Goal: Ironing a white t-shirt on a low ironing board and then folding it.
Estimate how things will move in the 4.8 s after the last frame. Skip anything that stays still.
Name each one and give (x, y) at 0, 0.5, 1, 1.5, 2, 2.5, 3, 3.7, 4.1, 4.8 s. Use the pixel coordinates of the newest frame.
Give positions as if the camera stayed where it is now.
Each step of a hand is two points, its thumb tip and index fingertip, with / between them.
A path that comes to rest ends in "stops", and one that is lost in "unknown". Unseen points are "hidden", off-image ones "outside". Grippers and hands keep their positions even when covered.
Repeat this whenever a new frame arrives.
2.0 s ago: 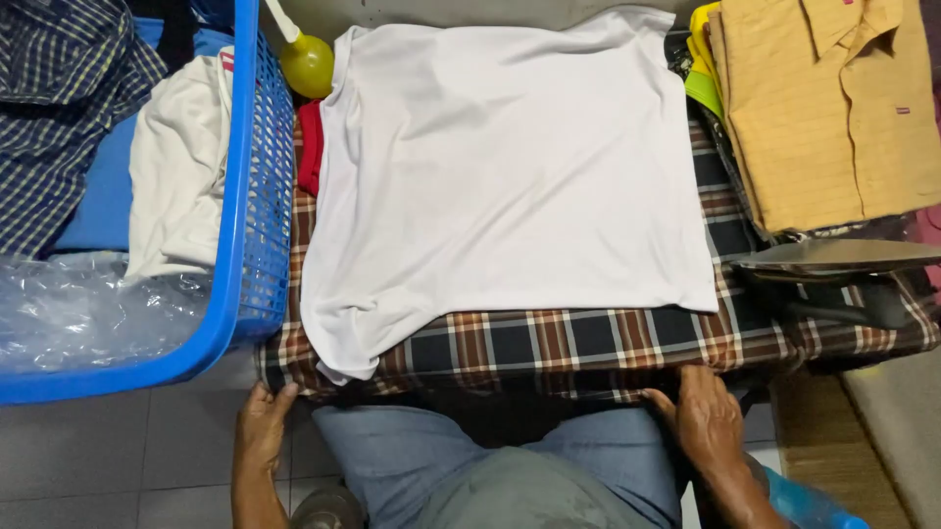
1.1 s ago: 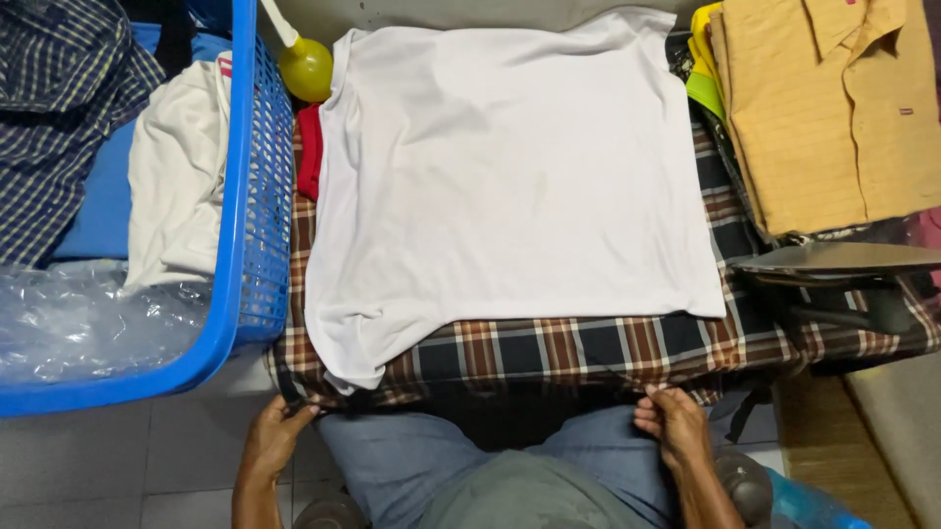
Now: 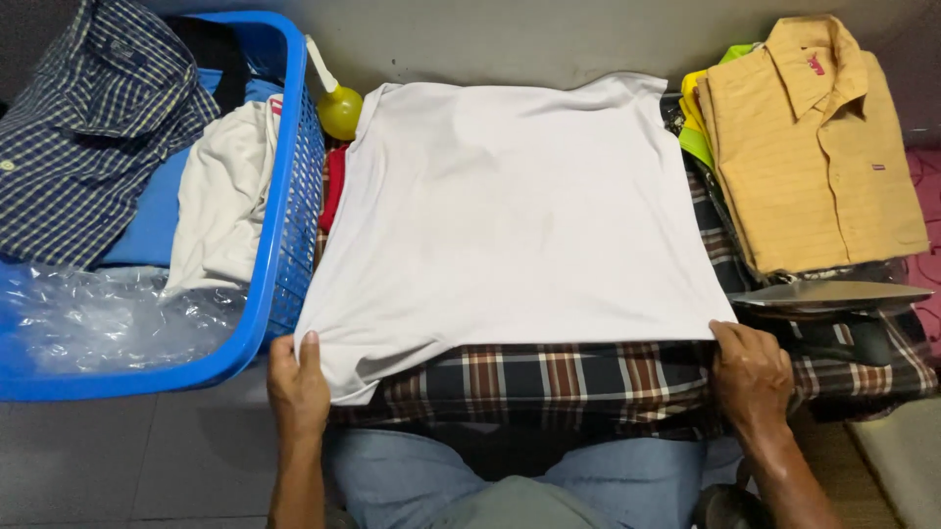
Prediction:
white t-shirt: (510, 220) (513, 237) (517, 248) (520, 250) (515, 241) (514, 239) (514, 232) (516, 241) (521, 240) (504, 243)
left hand: (307, 336)/(305, 339) (335, 356)/(317, 337) (385, 149)/(352, 132) (345, 142)/(341, 146) (449, 199)/(432, 172) (404, 254)/(393, 230) (343, 373)/(313, 367) (329, 346)/(315, 336) (331, 222)/(338, 218) (381, 203)/(373, 187)
right hand: (726, 353)/(714, 326) (700, 359)/(690, 333) (621, 140)/(628, 129) (598, 135)/(616, 120) (557, 178)/(568, 154) (618, 232)/(646, 216) (713, 349)/(749, 346) (731, 345)/(731, 354) (727, 344)/(723, 358) (677, 190)/(686, 187)

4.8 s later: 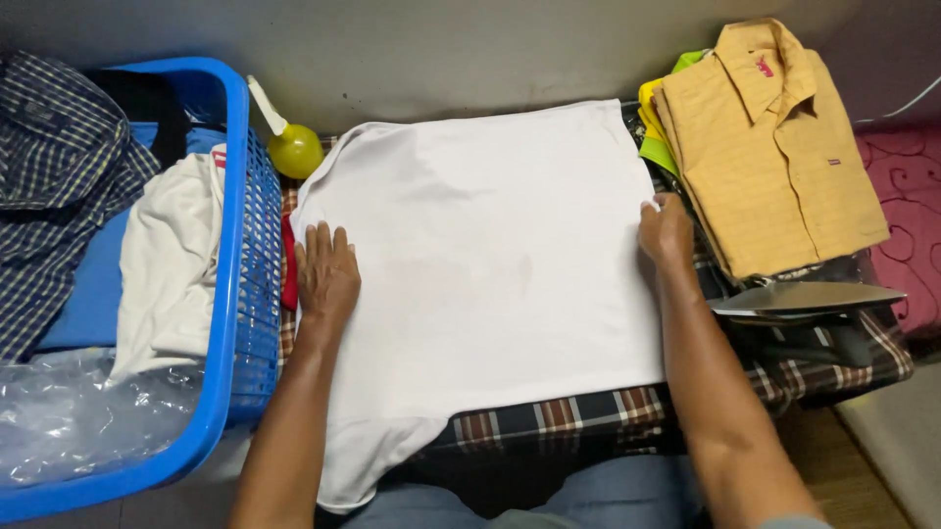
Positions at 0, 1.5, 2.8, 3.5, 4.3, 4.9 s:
corded clothes iron: (806, 316) (806, 316) (562, 329) (632, 263) (649, 296) (611, 350)
left hand: (350, 246)/(340, 229) (562, 387)/(556, 336) (436, 321)/(412, 290) (435, 321)/(411, 292) (432, 320)/(410, 292) (417, 318)/(397, 292)
right hand: (648, 200)/(657, 196) (801, 381)/(861, 368) (555, 311)/(568, 295) (630, 230)/(652, 227) (638, 266)/(651, 256) (606, 350)/(607, 327)

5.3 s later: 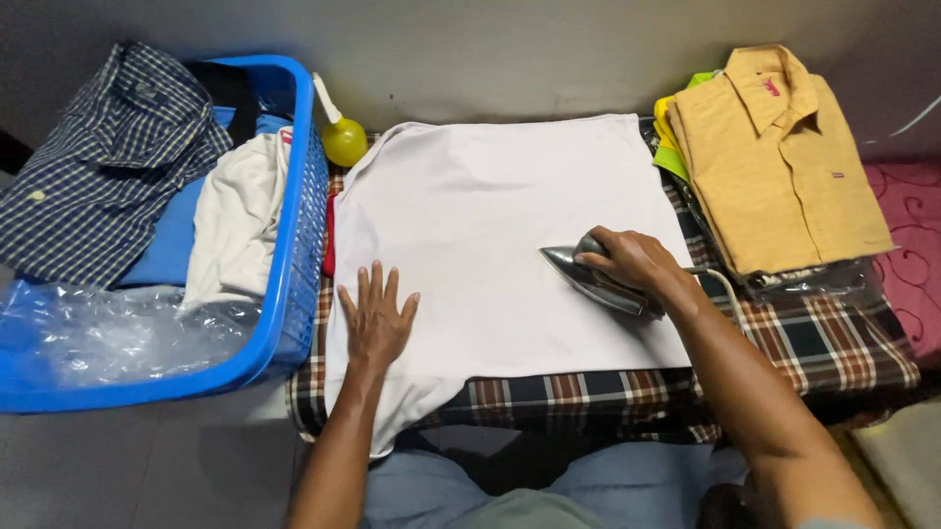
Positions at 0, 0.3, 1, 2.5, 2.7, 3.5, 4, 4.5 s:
corded clothes iron: (597, 281) (564, 266) (483, 264) (416, 294) (405, 299) (391, 313) (399, 336) (431, 342)
left hand: (419, 290)/(395, 270) (418, 292)/(394, 271) (348, 241)/(340, 216) (346, 324)/(322, 303) (341, 346)/(322, 331) (336, 352)/(325, 342) (328, 365)/(322, 351) (332, 365)/(328, 353)
right hand: (582, 259)/(588, 245) (549, 239)/(557, 228) (460, 247)/(470, 234) (390, 280)/(396, 268) (379, 283)/(387, 273) (362, 302)/(369, 291) (370, 338)/(375, 324) (404, 344)/(409, 330)

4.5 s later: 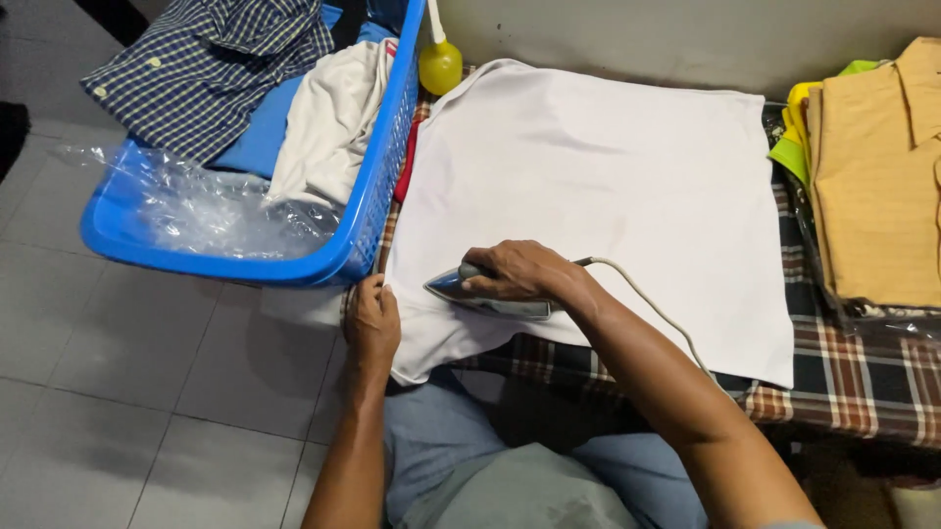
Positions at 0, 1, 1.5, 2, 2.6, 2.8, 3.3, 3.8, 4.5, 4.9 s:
corded clothes iron: (488, 291) (500, 289) (602, 318) (628, 275) (666, 232) (709, 231) (760, 244) (636, 236) (525, 203) (487, 174)
left hand: (385, 290)/(383, 278) (388, 290)/(386, 279) (473, 250)/(464, 224) (525, 232)/(509, 203) (524, 231)/(509, 203) (525, 230)/(509, 202) (523, 229)/(506, 202) (476, 221)/(458, 194) (462, 215)/(436, 193) (462, 213)/(435, 191)
right hand: (465, 286)/(470, 274) (480, 279)/(488, 270) (602, 291)/(597, 275) (628, 238)/(636, 218) (672, 191)/(690, 178) (721, 190)/(740, 180) (783, 199)/(801, 197) (637, 201)/(634, 180) (512, 170)/(509, 152) (473, 133)/(475, 118)

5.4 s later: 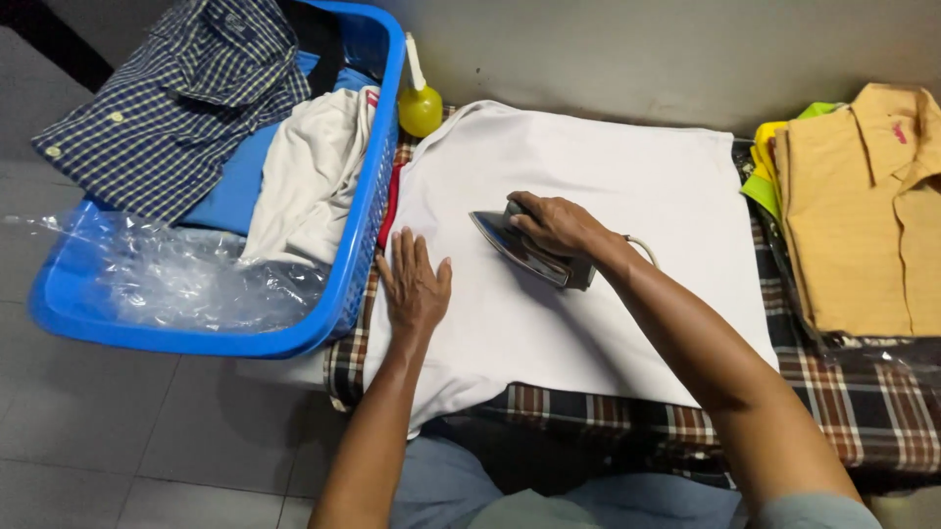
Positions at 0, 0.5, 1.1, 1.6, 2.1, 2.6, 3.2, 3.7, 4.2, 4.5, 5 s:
white t-shirt: (566, 257) (566, 257) (566, 257) (566, 257) (582, 260) (566, 259) (572, 258) (587, 261) (589, 228) (588, 228) (588, 238)
corded clothes iron: (529, 248) (660, 276) (635, 350) (729, 351) (622, 343) (738, 323) (643, 344) (700, 348) stops
left hand: (448, 261)/(421, 239) (449, 265)/(422, 242) (465, 281)/(449, 255) (472, 348)/(456, 313) (388, 370)/(364, 350) (375, 374)/(353, 370) (380, 362)/(377, 363) (456, 296)/(462, 298) (490, 207)/(487, 216) (500, 214)/(503, 216) (423, 312)/(412, 309)
right hand: (516, 218)/(512, 198) (662, 236)/(667, 219) (631, 330)/(622, 303) (740, 314)/(744, 297) (617, 324)/(609, 298) (753, 285)/(751, 283) (640, 319)/(630, 295) (704, 313)/(705, 295) stops

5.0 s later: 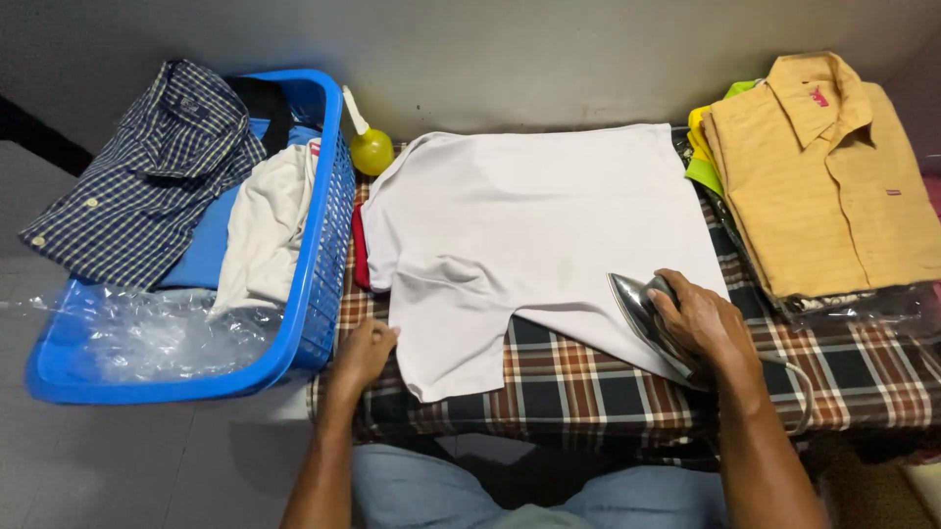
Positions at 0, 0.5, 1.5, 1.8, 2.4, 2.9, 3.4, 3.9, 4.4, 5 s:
white t-shirt: (537, 240) (529, 244) (525, 255) (539, 261) (543, 253) (541, 252) (534, 252) stops
corded clothes iron: (656, 326) (656, 326) (641, 312) (514, 340) (477, 365) (478, 332) (430, 324) (423, 339) (430, 350) (432, 372)
left hand: (396, 332)/(387, 331) (465, 265)/(459, 254) (414, 383)/(397, 359) (397, 321)/(375, 314) (414, 260)/(403, 253) (404, 291)/(388, 281) (402, 353)/(385, 335) (436, 419)/(425, 389) (370, 374)/(367, 359) (358, 354)/(359, 334)
right hand: (655, 293)/(658, 276) (655, 293)/(658, 277) (650, 284)/(653, 262) (506, 303)/(505, 282) (472, 351)/(473, 325) (471, 310)/(478, 289) (412, 296)/(421, 281) (408, 321)/(416, 308) (419, 337)/(421, 313) (419, 360)/(418, 340)

